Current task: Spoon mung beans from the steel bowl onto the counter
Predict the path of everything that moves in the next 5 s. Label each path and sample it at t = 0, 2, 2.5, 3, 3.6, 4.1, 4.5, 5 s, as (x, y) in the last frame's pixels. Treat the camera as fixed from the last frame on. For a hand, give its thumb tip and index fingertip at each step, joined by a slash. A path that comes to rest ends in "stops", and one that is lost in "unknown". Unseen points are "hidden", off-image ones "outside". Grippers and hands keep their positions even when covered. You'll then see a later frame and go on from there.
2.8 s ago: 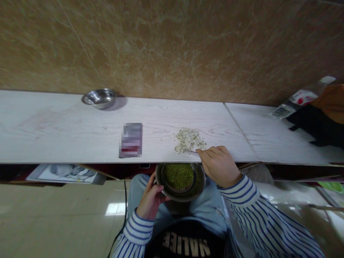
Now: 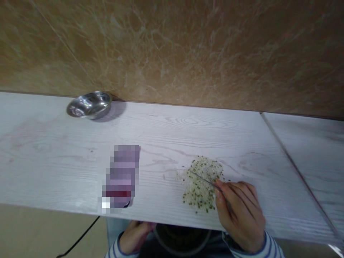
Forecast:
steel bowl of mung beans: (182, 239) hidden hidden hidden (184, 245) (189, 255) (198, 254) (191, 256)
small metal spoon: (206, 181) (213, 180) (217, 181) (218, 178) (220, 178) (229, 209) (241, 219) (241, 230)
right hand: (218, 189)/(214, 182) (223, 189)/(222, 184) (224, 190)/(223, 183) (224, 187)/(223, 180) (224, 187)/(224, 184) (240, 225)/(237, 211) (252, 233)/(248, 222) (252, 247)/(247, 235)

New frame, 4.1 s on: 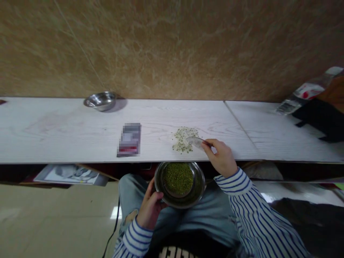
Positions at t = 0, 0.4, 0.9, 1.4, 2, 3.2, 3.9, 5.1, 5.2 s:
small metal spoon: (198, 141) (205, 147) (205, 150) (203, 152) (195, 154) (200, 155) (194, 155) (183, 157) (183, 157)
left hand: (163, 191)/(159, 175) (169, 188)/(164, 172) (164, 189)/(159, 173) (162, 188)/(158, 173) (163, 191)/(157, 175) (165, 185)/(160, 171) (165, 182)/(162, 168) (157, 193)/(153, 176) (158, 192)/(153, 175)
right hand: (203, 145)/(203, 143) (210, 150)/(210, 149) (210, 155)/(208, 153) (208, 156)/(207, 155) (203, 159)/(200, 158) (209, 161)/(205, 159) (203, 159)/(198, 158) (192, 163)/(188, 162) (191, 164)/(187, 163)

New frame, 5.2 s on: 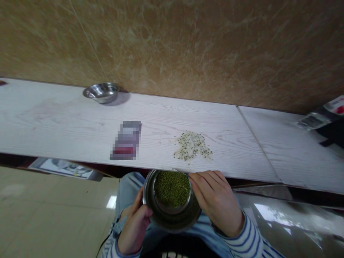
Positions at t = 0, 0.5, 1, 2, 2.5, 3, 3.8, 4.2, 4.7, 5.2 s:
steel bowl of mung beans: (172, 199) (169, 197) (174, 196) (172, 197) hidden hidden (172, 192) (172, 194) (174, 192) (176, 189)
small metal spoon: (184, 171) (183, 165) (192, 157) (189, 144) (188, 143) (188, 151) (199, 148) (182, 156) (182, 151) (184, 149)
left hand: (151, 207)/(148, 183) (147, 199)/(146, 180) (149, 196)/(150, 178) (149, 187)/(142, 172) unknown
right hand: (194, 182)/(189, 179) (190, 174)/(187, 170) (199, 164)/(196, 160) (197, 148)/(195, 144) (196, 147)/(195, 142) (198, 159)/(195, 153) (202, 158)/(203, 153) (186, 164)/(185, 159) (186, 157)/(185, 154) (190, 152)/(189, 150)

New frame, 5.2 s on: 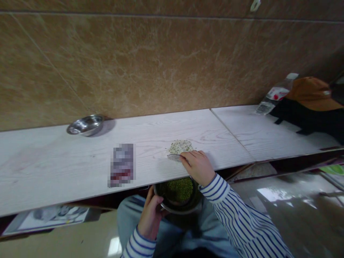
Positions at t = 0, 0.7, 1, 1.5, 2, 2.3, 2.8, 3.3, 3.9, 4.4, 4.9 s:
steel bowl of mung beans: (178, 195) (181, 195) (183, 194) (184, 193) (182, 194) (179, 194) (179, 194) (182, 193) stops
small metal spoon: (175, 156) (198, 149) (197, 136) (190, 142) (183, 139) (176, 137) (174, 145) (173, 152) (172, 161) (180, 158) (183, 165)
right hand: (181, 158)/(180, 156) (203, 151)/(201, 149) (202, 137)/(200, 137) (194, 144)/(192, 143) (188, 141)/(186, 140) (181, 136)/(180, 136) (179, 143)/(177, 143) (178, 151)/(177, 151) (178, 161)/(176, 160) (186, 160)/(184, 159) (190, 168)/(187, 166)

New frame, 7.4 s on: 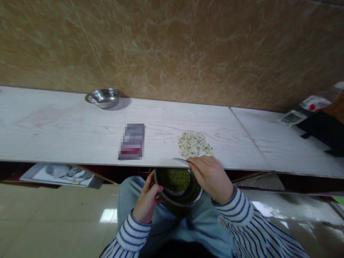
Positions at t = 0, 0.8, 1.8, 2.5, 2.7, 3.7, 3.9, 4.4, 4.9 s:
steel bowl of mung beans: (178, 186) (193, 188) stops
small metal spoon: (182, 160) (190, 148) (205, 150) (209, 157) (209, 159) (204, 162) (202, 155) (203, 156) (202, 160)
left hand: (162, 186)/(158, 170) (175, 188)/(171, 173) (178, 188)/(173, 172) stops
right hand: (189, 167)/(185, 164) (197, 149)/(193, 148) (213, 154)/(209, 151) (217, 162)/(213, 159) (218, 163)/(213, 160) (214, 165)/(209, 162) (211, 159)/(206, 156) (212, 159)/(208, 155) (213, 163)/(208, 160)

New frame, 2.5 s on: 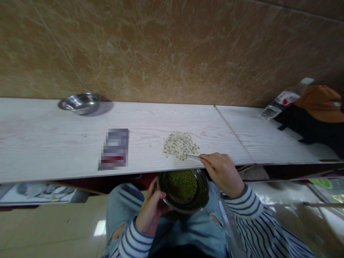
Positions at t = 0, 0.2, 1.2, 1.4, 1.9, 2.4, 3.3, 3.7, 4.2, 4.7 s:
small metal spoon: (195, 157) (195, 158) (190, 162) (187, 156) (189, 156) (188, 160) (185, 153) (190, 150) (185, 148) (176, 142)
right hand: (203, 161)/(199, 158) (203, 162)/(199, 159) (199, 164)/(194, 162) (196, 159)/(192, 156) (197, 158)/(193, 155) (198, 163)/(193, 160) (193, 155)/(189, 153) (198, 153)/(194, 150) (194, 152)/(190, 150) (183, 145)/(178, 143)

